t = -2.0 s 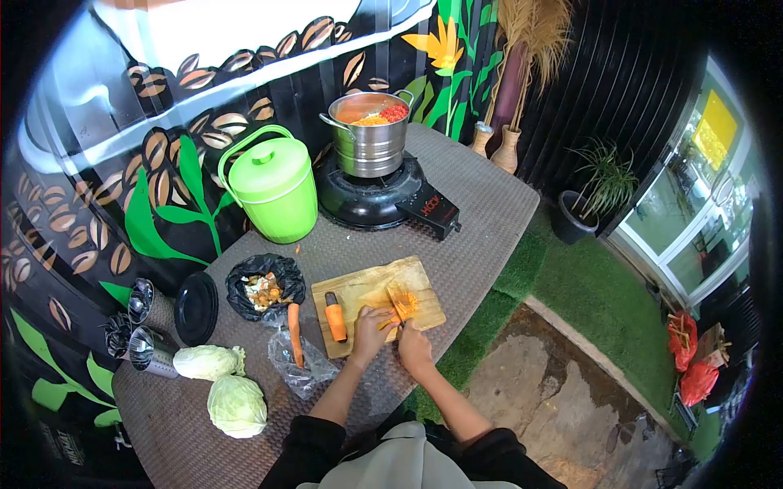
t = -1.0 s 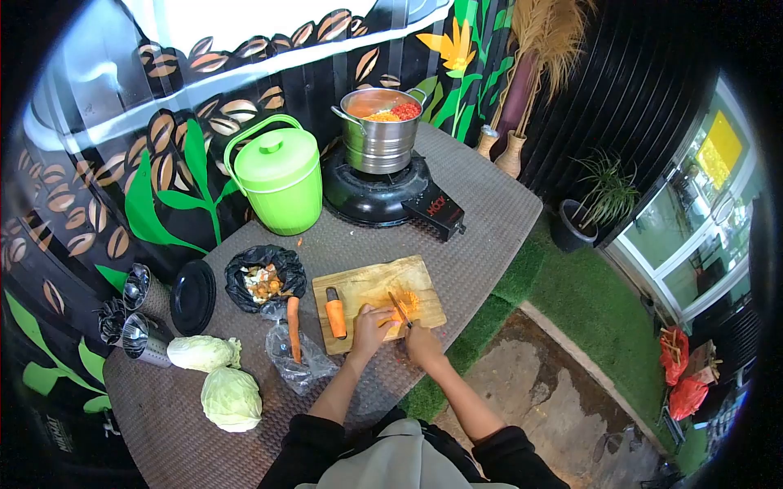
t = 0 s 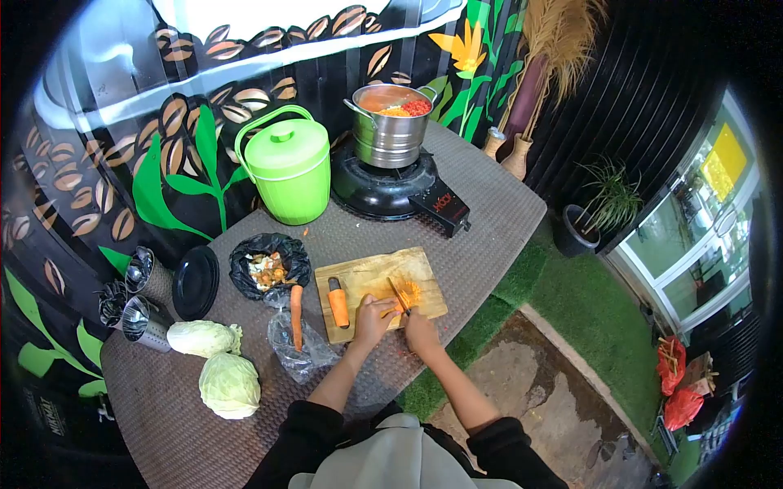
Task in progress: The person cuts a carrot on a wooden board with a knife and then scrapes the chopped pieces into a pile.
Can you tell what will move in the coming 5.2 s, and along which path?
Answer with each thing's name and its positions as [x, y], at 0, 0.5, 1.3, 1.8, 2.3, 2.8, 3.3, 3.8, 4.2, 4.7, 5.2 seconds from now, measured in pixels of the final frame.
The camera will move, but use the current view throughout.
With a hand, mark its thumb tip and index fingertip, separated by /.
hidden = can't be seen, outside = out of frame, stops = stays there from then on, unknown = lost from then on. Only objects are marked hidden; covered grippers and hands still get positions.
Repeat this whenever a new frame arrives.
kitchen knife with black handle: [399, 297] [406, 302] [398, 301] [411, 308] [402, 309] [408, 304] [417, 307] [406, 306] stops
left hand: [399, 314]/[395, 303] [399, 322]/[394, 310] [365, 304]/[362, 293] [394, 318]/[396, 303] [396, 319]/[395, 312] [400, 312]/[398, 302] [401, 315]/[397, 301] [398, 313]/[397, 305] stops
right hand: [404, 316]/[414, 316] [414, 317]/[421, 320] [404, 319]/[415, 321] [415, 325]/[424, 326] [407, 327]/[417, 330] [412, 321]/[423, 325] [419, 324]/[429, 328] [410, 324]/[421, 327] [407, 322]/[417, 325] [407, 316]/[416, 321] [403, 322]/[411, 325]

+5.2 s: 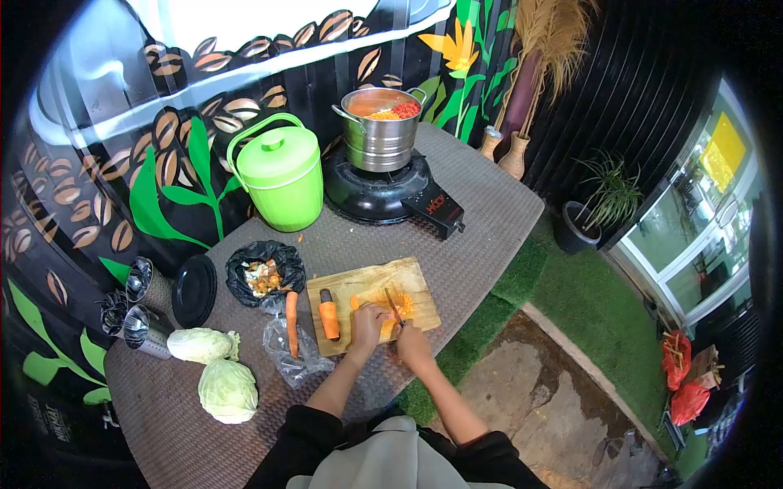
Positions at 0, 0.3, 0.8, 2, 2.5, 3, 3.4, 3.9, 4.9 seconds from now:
left hand: [390, 315]/[388, 312] [387, 314]/[389, 310] [384, 314]/[385, 312] [382, 316]/[383, 313] [381, 316]/[383, 314] [380, 317]/[381, 315] [381, 317]/[381, 313] [383, 314]/[378, 306] [412, 310]/[383, 288]
right hand: [396, 326]/[405, 329] [394, 321]/[404, 325] [393, 324]/[403, 328] [393, 325]/[403, 329] [389, 325]/[400, 328] [392, 323]/[403, 326] [391, 325]/[402, 325] [396, 325]/[408, 326] [424, 331]/[432, 327]

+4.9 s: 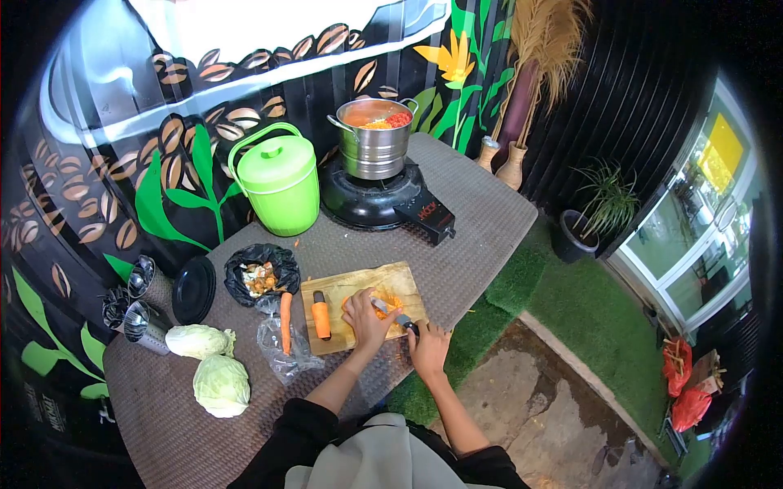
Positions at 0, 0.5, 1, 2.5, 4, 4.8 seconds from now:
kitchen knife with black handle: [394, 314] [412, 321] [382, 322] [409, 312] [380, 309] [377, 308]
bunch of carrot slices: [380, 313] [380, 304] [348, 308] [352, 303] [369, 319] [369, 322]
left hand: [400, 310]/[372, 289] [391, 300]/[382, 292] [356, 307]/[350, 294] [384, 299]/[384, 298] [371, 316]/[372, 313] [372, 317]/[369, 314]
right hand: [411, 331]/[419, 327] [429, 332]/[437, 329] [396, 338]/[402, 343] [419, 333]/[420, 342] [386, 331]/[397, 332] [382, 327]/[394, 329]

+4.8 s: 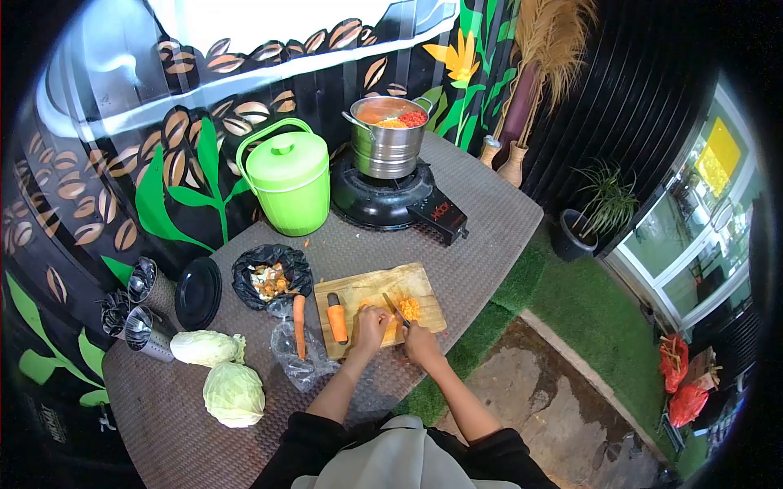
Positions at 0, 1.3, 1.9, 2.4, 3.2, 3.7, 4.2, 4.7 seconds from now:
left hand: [390, 319]/[387, 316] [386, 321]/[385, 317] [385, 321]/[381, 319] [383, 322]/[382, 320] [374, 312]/[373, 306] [383, 319]/[382, 306] [387, 315]/[382, 306] [391, 316]/[385, 309]

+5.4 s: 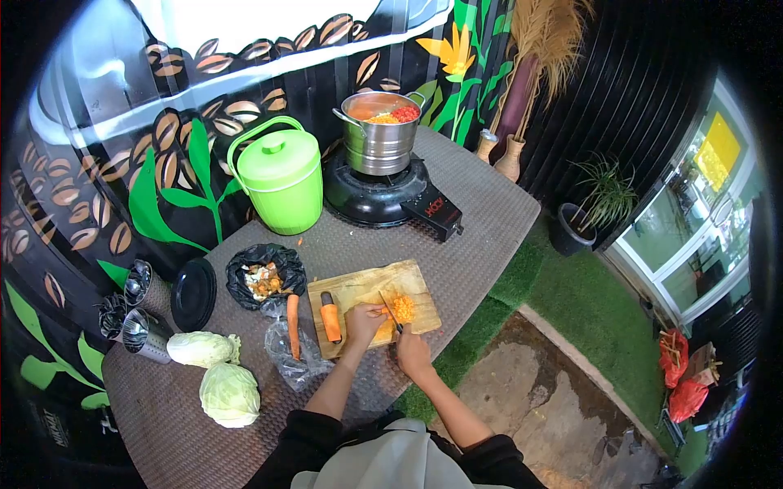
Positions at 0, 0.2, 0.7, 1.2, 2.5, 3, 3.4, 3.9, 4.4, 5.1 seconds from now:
kitchen knife with black handle: [390, 311] [387, 312] [390, 312] [386, 305] [386, 304] [384, 311] [383, 315] [389, 316] [394, 324] [407, 335]
left hand: [385, 314]/[381, 306] [385, 313]/[381, 304] [387, 314]/[382, 305] [387, 316]/[382, 308] [385, 319]/[382, 310] [383, 318]/[380, 310] [383, 321]/[381, 316] [380, 313]/[379, 311] [391, 322]/[390, 310] [395, 309]/[398, 307]
right hand: [396, 333]/[406, 334] [400, 335]/[405, 335] [394, 332]/[405, 335] [390, 326]/[400, 329] [388, 324]/[398, 324] [387, 332]/[397, 335] [389, 338]/[397, 338] [398, 330]/[409, 331] [406, 336]/[416, 330] [425, 349]/[431, 342]

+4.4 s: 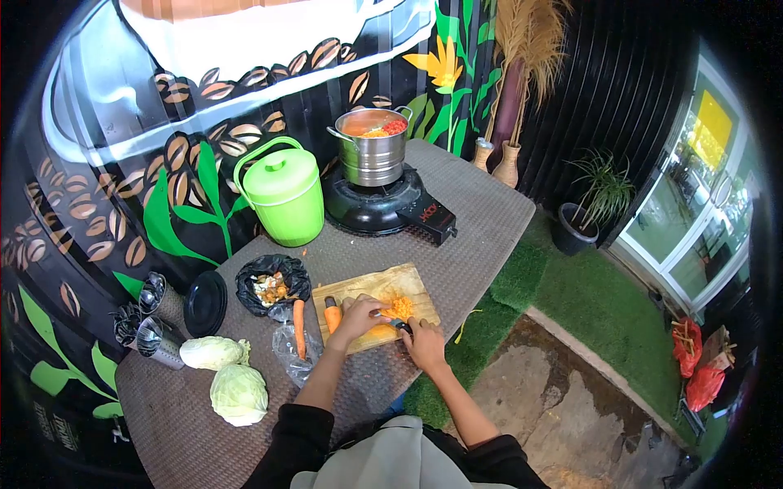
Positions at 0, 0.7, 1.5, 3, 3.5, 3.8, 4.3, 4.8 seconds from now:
kitchen knife with black handle: [391, 320] [404, 330] [419, 321] [399, 330] [406, 326] [401, 332] [394, 326] [388, 316]
bunch of carrot slices: [380, 328] [388, 314] [384, 319] [381, 323] [385, 320] [386, 324] stops
right hand: [404, 331]/[413, 325] [422, 342]/[428, 336] [436, 337]/[441, 336] [410, 347]/[420, 353] [418, 344]/[424, 351] [409, 349]/[420, 352] [401, 344]/[412, 345] [395, 336]/[406, 340]

